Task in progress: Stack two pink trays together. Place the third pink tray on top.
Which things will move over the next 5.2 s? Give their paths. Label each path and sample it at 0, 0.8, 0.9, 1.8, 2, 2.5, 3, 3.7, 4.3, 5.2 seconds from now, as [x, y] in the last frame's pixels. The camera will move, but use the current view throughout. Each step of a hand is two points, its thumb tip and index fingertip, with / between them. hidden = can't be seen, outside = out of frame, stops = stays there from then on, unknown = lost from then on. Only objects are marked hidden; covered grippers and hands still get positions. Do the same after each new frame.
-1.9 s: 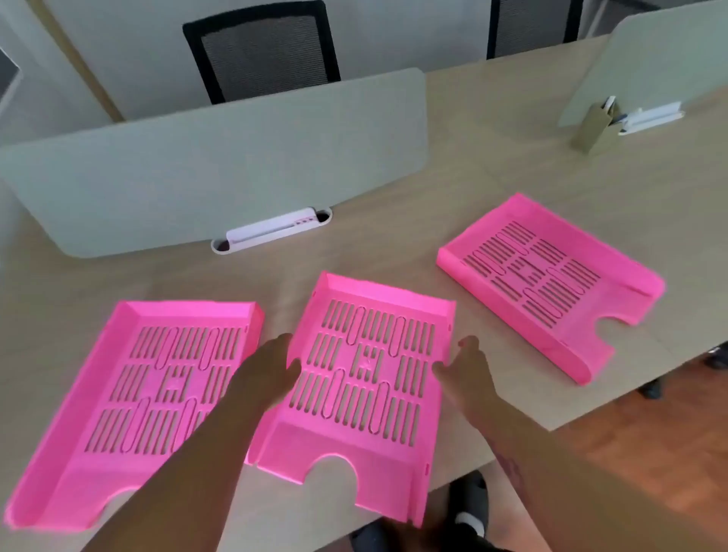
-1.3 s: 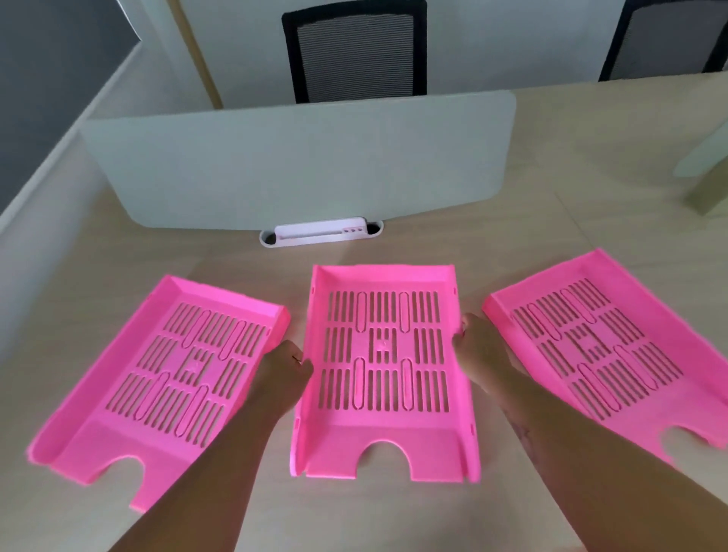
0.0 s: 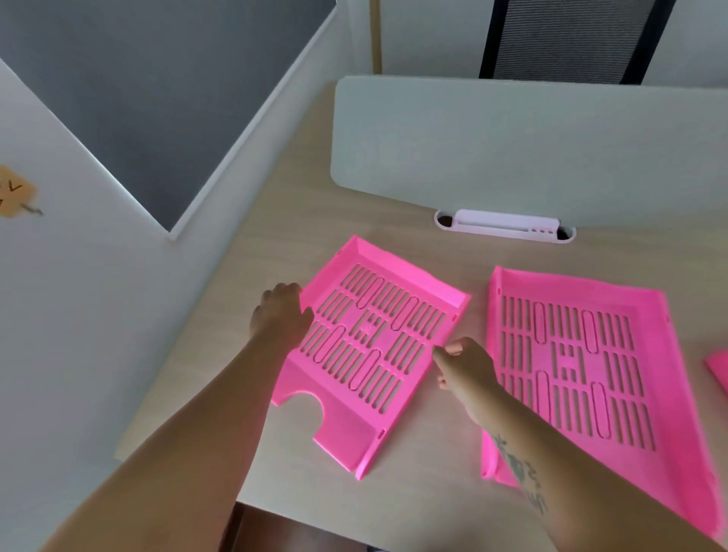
pink plastic letter tray: [362, 341] [467, 309] [514, 322] [593, 372] [590, 372] [561, 346] [558, 347] [525, 336] [531, 336] [527, 331]
pink plastic letter tray: [719, 369] [719, 369] [719, 369] [719, 369] [719, 369] [719, 369] [719, 369] [719, 369] [719, 369] outside
left hand: [307, 305]/[297, 293] [383, 281]/[375, 288] [427, 295]/[414, 303] [521, 381]/[497, 373] [508, 397]/[521, 405] [485, 374]/[488, 379] [484, 378]/[496, 393] [442, 399]/[449, 400] [462, 384]/[435, 351] outside
right hand: [436, 348]/[444, 350] [576, 305]/[576, 297] [635, 312]/[628, 304] [700, 398]/[700, 377] [705, 423]/[680, 417] [654, 388]/[644, 390] [668, 418]/[651, 414] [618, 448]/[609, 423] [613, 430]/[627, 408] outside

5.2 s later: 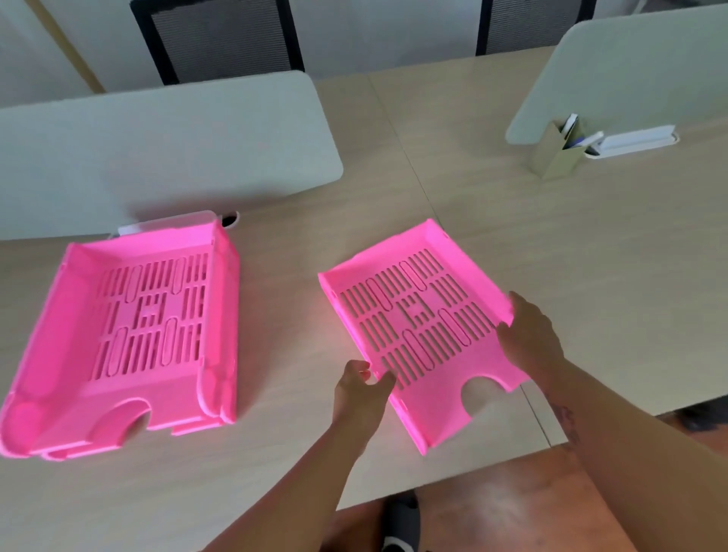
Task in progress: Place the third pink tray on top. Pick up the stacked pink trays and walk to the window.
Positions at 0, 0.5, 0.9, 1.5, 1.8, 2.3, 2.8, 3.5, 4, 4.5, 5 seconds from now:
pink plastic letter tray: [154, 347] [154, 347] [154, 347] [154, 347] [154, 347] [154, 347] [154, 347] [148, 345] [153, 344] [142, 349] [139, 365]
pink plastic letter tray: [139, 327] [139, 327] [139, 327] [139, 327] [139, 327] [139, 327] [139, 327] [133, 328] [136, 326] [124, 325] [118, 335]
pink plastic letter tray: [423, 322] [378, 288] [225, 251] [129, 303] [136, 300] [138, 298] [136, 296] [139, 297] [140, 292] [125, 284] [104, 272]
left hand: [394, 368]/[371, 363] [308, 329]/[310, 327] [93, 322]/[103, 288] outside outside/[7, 386] outside/[7, 380] outside/[15, 394] [0, 406]/[37, 398] [9, 404]/[36, 395] outside/[8, 378] outside
right hand: [509, 325]/[504, 304] [471, 295]/[457, 289] [312, 283]/[295, 253] [183, 346]/[183, 307] [194, 374]/[197, 345] [190, 365]/[199, 349] [176, 368]/[199, 347] [166, 381]/[198, 353] [172, 370]/[196, 349] [146, 359]/[191, 329] [135, 311]/[167, 297]

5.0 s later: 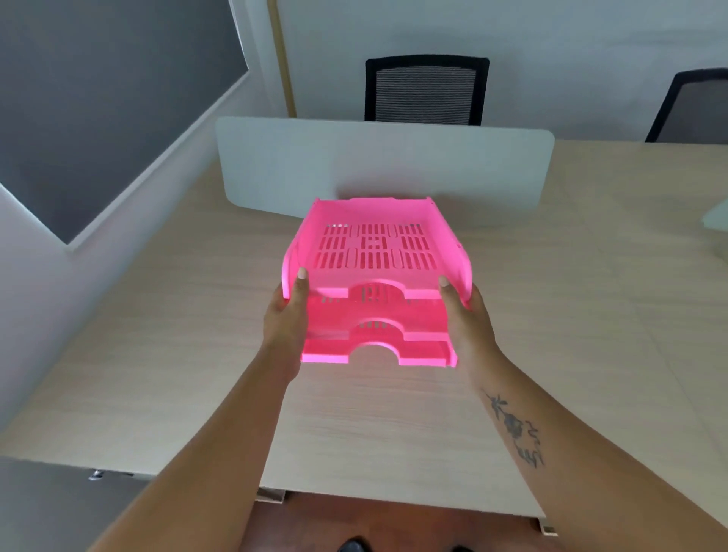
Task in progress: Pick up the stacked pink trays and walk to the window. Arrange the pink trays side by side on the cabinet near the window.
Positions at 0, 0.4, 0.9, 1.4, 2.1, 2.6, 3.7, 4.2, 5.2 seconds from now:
pink plastic letter tray: [375, 328] [403, 340] [422, 375] [406, 371] [401, 362] [313, 375] hidden hidden hidden
pink plastic letter tray: [375, 298] [399, 310] [416, 348] [400, 349] [394, 339] [295, 345] hidden hidden hidden
pink plastic letter tray: [374, 248] [388, 254] [392, 294] [382, 316] [376, 304] [263, 297] hidden hidden hidden
left hand: [302, 272]/[312, 281] [320, 299]/[329, 302] [352, 369]/[351, 368] [370, 422]/[355, 418] [365, 414]/[353, 421] [254, 488]/[246, 475] unknown
right hand: [439, 280]/[442, 278] [479, 281]/[471, 275] [498, 317]/[489, 306] [486, 371]/[482, 350] [496, 358]/[473, 350] [434, 368]/[398, 345] unknown

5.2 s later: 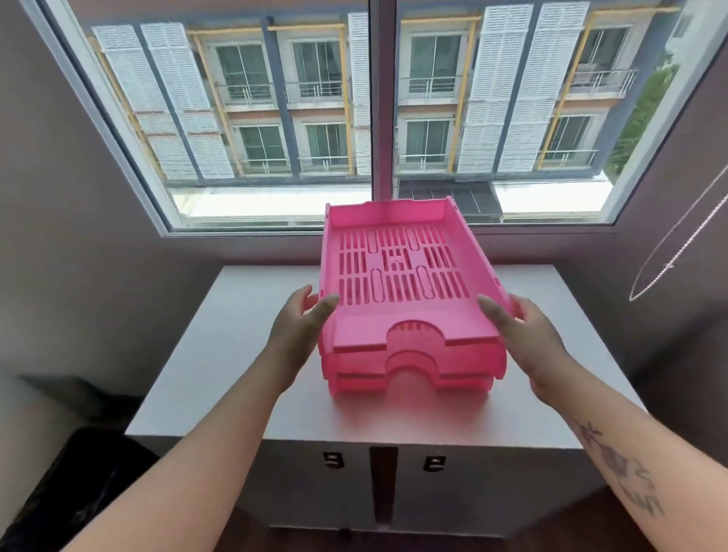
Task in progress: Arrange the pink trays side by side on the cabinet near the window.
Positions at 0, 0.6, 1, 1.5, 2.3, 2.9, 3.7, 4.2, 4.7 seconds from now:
pink plastic letter tray: [402, 302] [402, 302] [402, 302] [402, 302] [410, 308] [413, 303] [489, 283] [525, 305] [567, 293]
pink plastic letter tray: [398, 269] [298, 270] [228, 318] [260, 322] [269, 311] stops
left hand: [338, 291]/[320, 285] [195, 318]/[213, 294] [116, 364]/[127, 338] [171, 361]/[176, 341] [328, 325]/[318, 297] [334, 312]/[327, 308] [339, 324]/[326, 310] [361, 319]/[348, 302] [515, 318]/[507, 315]
right hand: [480, 294]/[486, 297] [383, 305]/[372, 305] [283, 360]/[285, 323] [302, 376]/[310, 344] [469, 311]/[480, 298] [496, 303]/[488, 308] [591, 292]/[573, 288] [628, 327]/[613, 322] [675, 314]/[656, 307]

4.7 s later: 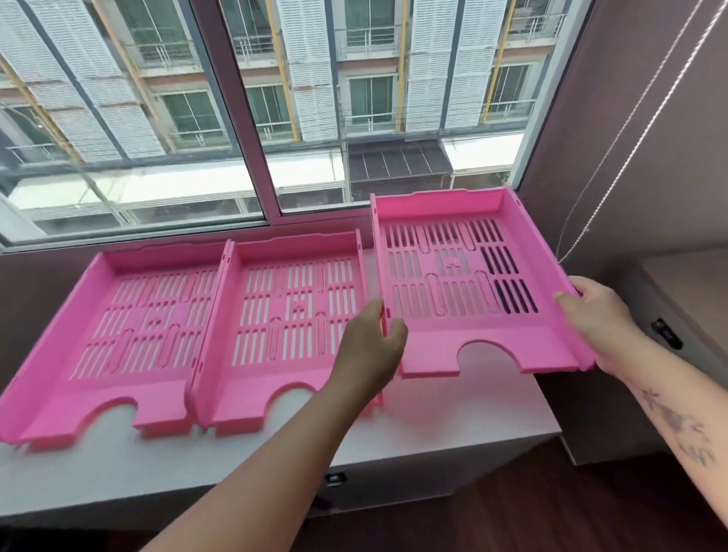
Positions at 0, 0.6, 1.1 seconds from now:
pink plastic letter tray: [458, 279] [437, 303] [423, 302]
left hand: [397, 318]/[393, 313] [374, 353]/[362, 307] [307, 337]/[288, 313]
right hand: [562, 291]/[546, 284] [524, 316]/[513, 312] [440, 306]/[454, 277]

